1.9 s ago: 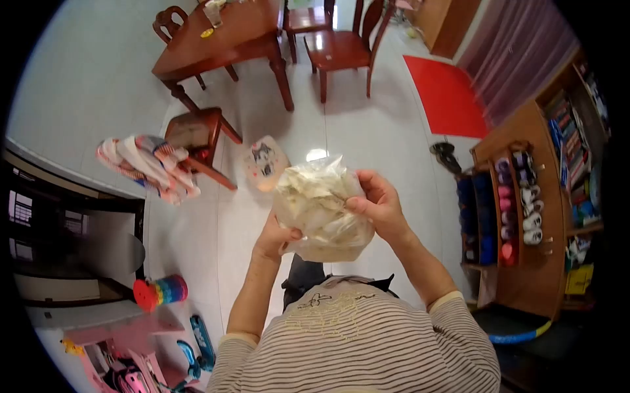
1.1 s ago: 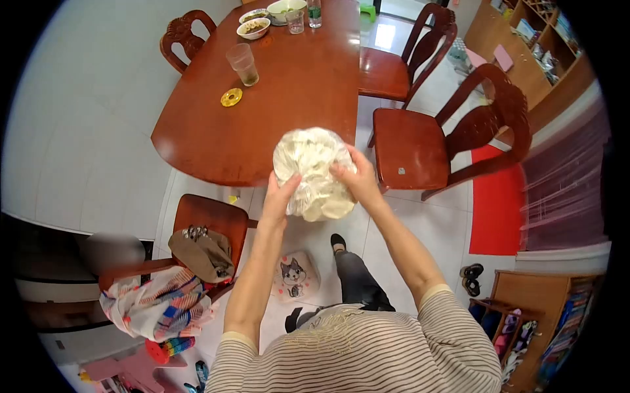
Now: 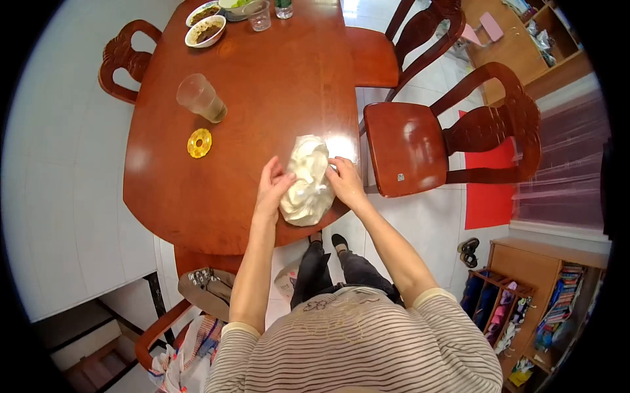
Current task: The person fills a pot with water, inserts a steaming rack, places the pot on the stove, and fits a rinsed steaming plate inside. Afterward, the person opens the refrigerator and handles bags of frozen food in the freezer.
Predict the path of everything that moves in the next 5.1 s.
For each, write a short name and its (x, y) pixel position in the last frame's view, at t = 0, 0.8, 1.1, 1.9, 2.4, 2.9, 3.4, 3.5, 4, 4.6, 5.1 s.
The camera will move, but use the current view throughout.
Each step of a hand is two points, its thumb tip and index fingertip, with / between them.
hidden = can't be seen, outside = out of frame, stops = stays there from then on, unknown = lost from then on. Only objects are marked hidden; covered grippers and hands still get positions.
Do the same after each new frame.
knotted clear bag of dumplings: (307, 181) (460, 273) (466, 363) outside outside outside outside outside outside stops
left hand: (293, 173)/(277, 158) (448, 248)/(456, 252) (476, 346)/(473, 351) outside outside outside outside outside outside unknown
right hand: (326, 169)/(331, 156) (458, 292)/(472, 280) (466, 368)/(470, 368) outside outside outside outside outside outside stops

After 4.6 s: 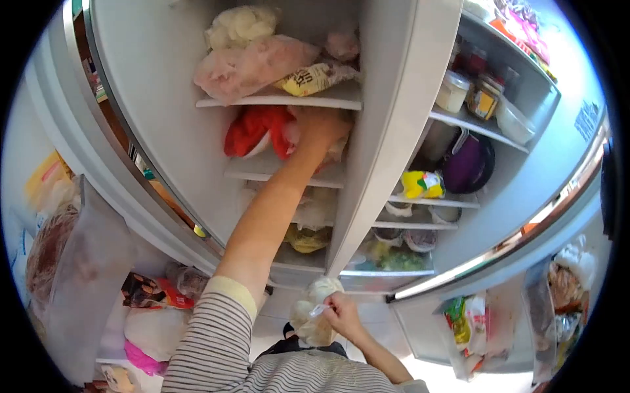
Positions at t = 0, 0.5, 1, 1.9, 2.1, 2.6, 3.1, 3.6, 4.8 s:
knotted clear bag of dumplings: (315, 312) (329, 309) (324, 310) (321, 304) (320, 302) (318, 302) (324, 309) (322, 309) (310, 284)
squarish clear bag of dumplings: (335, 147) (335, 147) (335, 147) (329, 136) (317, 159) (275, 216) (275, 288) (288, 306) (280, 250)
left hand: (340, 114)/(329, 87) (330, 107)/(321, 90) (313, 104)/(305, 97) (309, 115)/(302, 111) (285, 149)/(280, 148) (235, 219)/(243, 207) (261, 279)/(267, 266) (272, 287)/(279, 280) (255, 251)/(261, 243)
right hand: (326, 308)/(328, 304) (337, 307)/(339, 303) (334, 306)/(336, 302) (332, 299)/(332, 296) (331, 298)/(332, 296) (330, 297)/(331, 295) (333, 311)/(333, 308) (332, 315)/(330, 312) (323, 287)/(321, 284)

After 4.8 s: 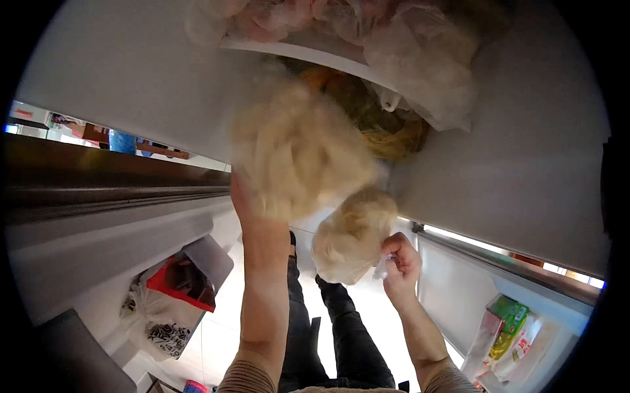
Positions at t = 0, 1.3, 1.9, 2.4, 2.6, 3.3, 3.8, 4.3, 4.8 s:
knotted clear bag of dumplings: (352, 238) (358, 237) (280, 146) (283, 152) stops
squarish clear bag of dumplings: (298, 149) (281, 224) (272, 309) (286, 234) (289, 232) (284, 251) (286, 259) (289, 304) (277, 301)
left hand: (237, 156)/(256, 133) (241, 206)/(258, 186) (313, 317)/(284, 281) (268, 209)/(283, 191) (257, 204)/(283, 190) (250, 233)/(279, 221) (261, 241)/(277, 234) (244, 301)/(289, 279) (233, 318)/(288, 294)
right hand: (382, 261)/(383, 258) (376, 258)/(374, 255) (277, 151)/(283, 143) (303, 175)/(301, 165) (346, 88)/(349, 61) outside (397, 29)/(409, 30) outside outside

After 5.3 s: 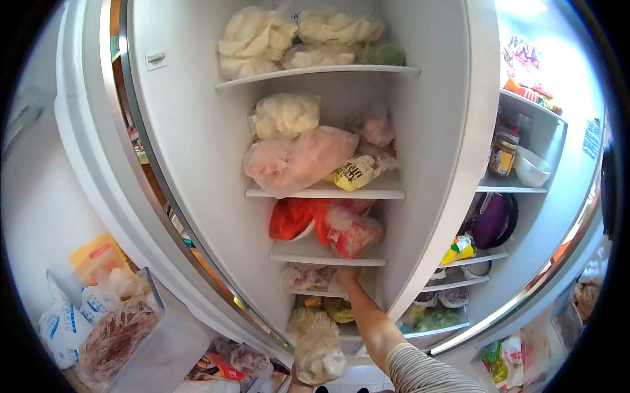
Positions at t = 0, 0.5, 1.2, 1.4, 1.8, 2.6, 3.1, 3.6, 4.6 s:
squarish clear bag of dumplings: (320, 358) (317, 357) (317, 335) (317, 333) (320, 317) (360, 338) (375, 339) (361, 341) (315, 328)
left hand: (306, 347)/(320, 340) (304, 345)/(319, 338) (283, 335)/(291, 324) (276, 334)/(290, 323) (282, 317)/(291, 306) (369, 372)/(330, 335) (369, 356)/(338, 327) (344, 358)/(343, 341) (291, 332)/(306, 309)
right hand: (336, 255)/(345, 251) (336, 246)/(344, 244) (338, 246)/(346, 244) (338, 246)/(345, 245) (332, 265)/(337, 259) (388, 342)/(374, 315) (406, 343)/(393, 314) (388, 353)/(384, 318) (369, 286)/(370, 258)

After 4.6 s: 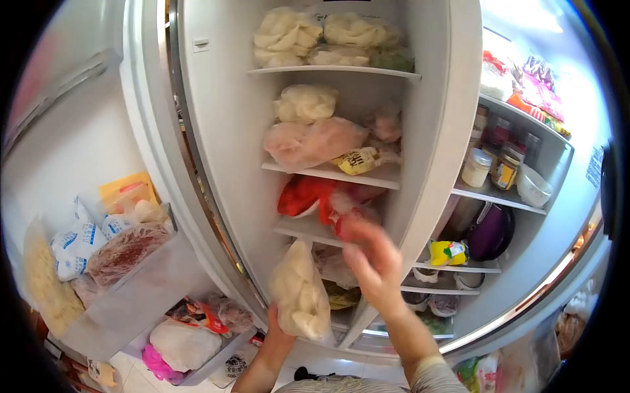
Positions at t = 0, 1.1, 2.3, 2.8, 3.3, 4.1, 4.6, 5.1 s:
squarish clear bag of dumplings: (300, 293) (302, 285) hidden hidden (306, 295) (330, 254) (312, 284) (311, 313)
plump clear bag of dumplings: (287, 31) (267, 24) hidden hidden hidden hidden hidden hidden
right hand: (348, 250)/(352, 225) (269, 39)/(270, 7) unknown

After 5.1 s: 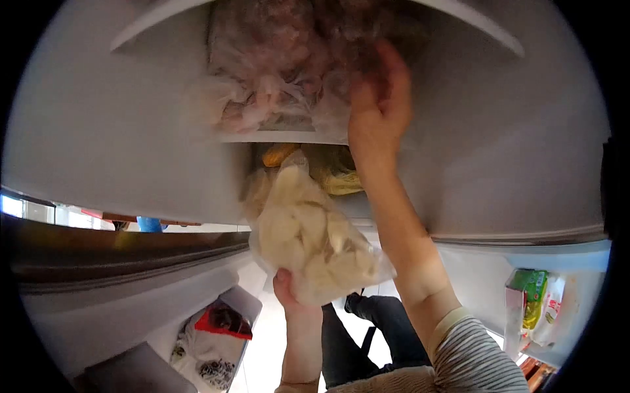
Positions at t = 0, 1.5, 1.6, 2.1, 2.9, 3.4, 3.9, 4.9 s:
knotted clear bag of dumplings: (256, 192) (256, 192) (256, 192) (256, 192) (256, 192) (256, 192) (285, 200) (378, 326)
squarish clear bag of dumplings: (313, 239) (298, 62) (298, 77) hidden hidden hidden hidden hidden
clear bag of dark frozen meat: (352, 79) (420, 133) (414, 135) (404, 116) (343, 82) (335, 101) (339, 84) (438, 97)
left hand: (277, 269)/(288, 231) (226, 14)/(233, 24) (226, 26)/(235, 31) outside/(310, 4) (291, 64)/(267, 43) (292, 84)/(260, 49) (292, 217)/(270, 211) (375, 358)/(388, 355)
right hand: (356, 77)/(380, 44) (423, 165)/(449, 150) (415, 173)/(450, 153) (405, 141)/(452, 120) (362, 18)/(388, 18) (346, 61)/(358, 49) (356, 70)/(378, 24) (433, 289)/(363, 268)

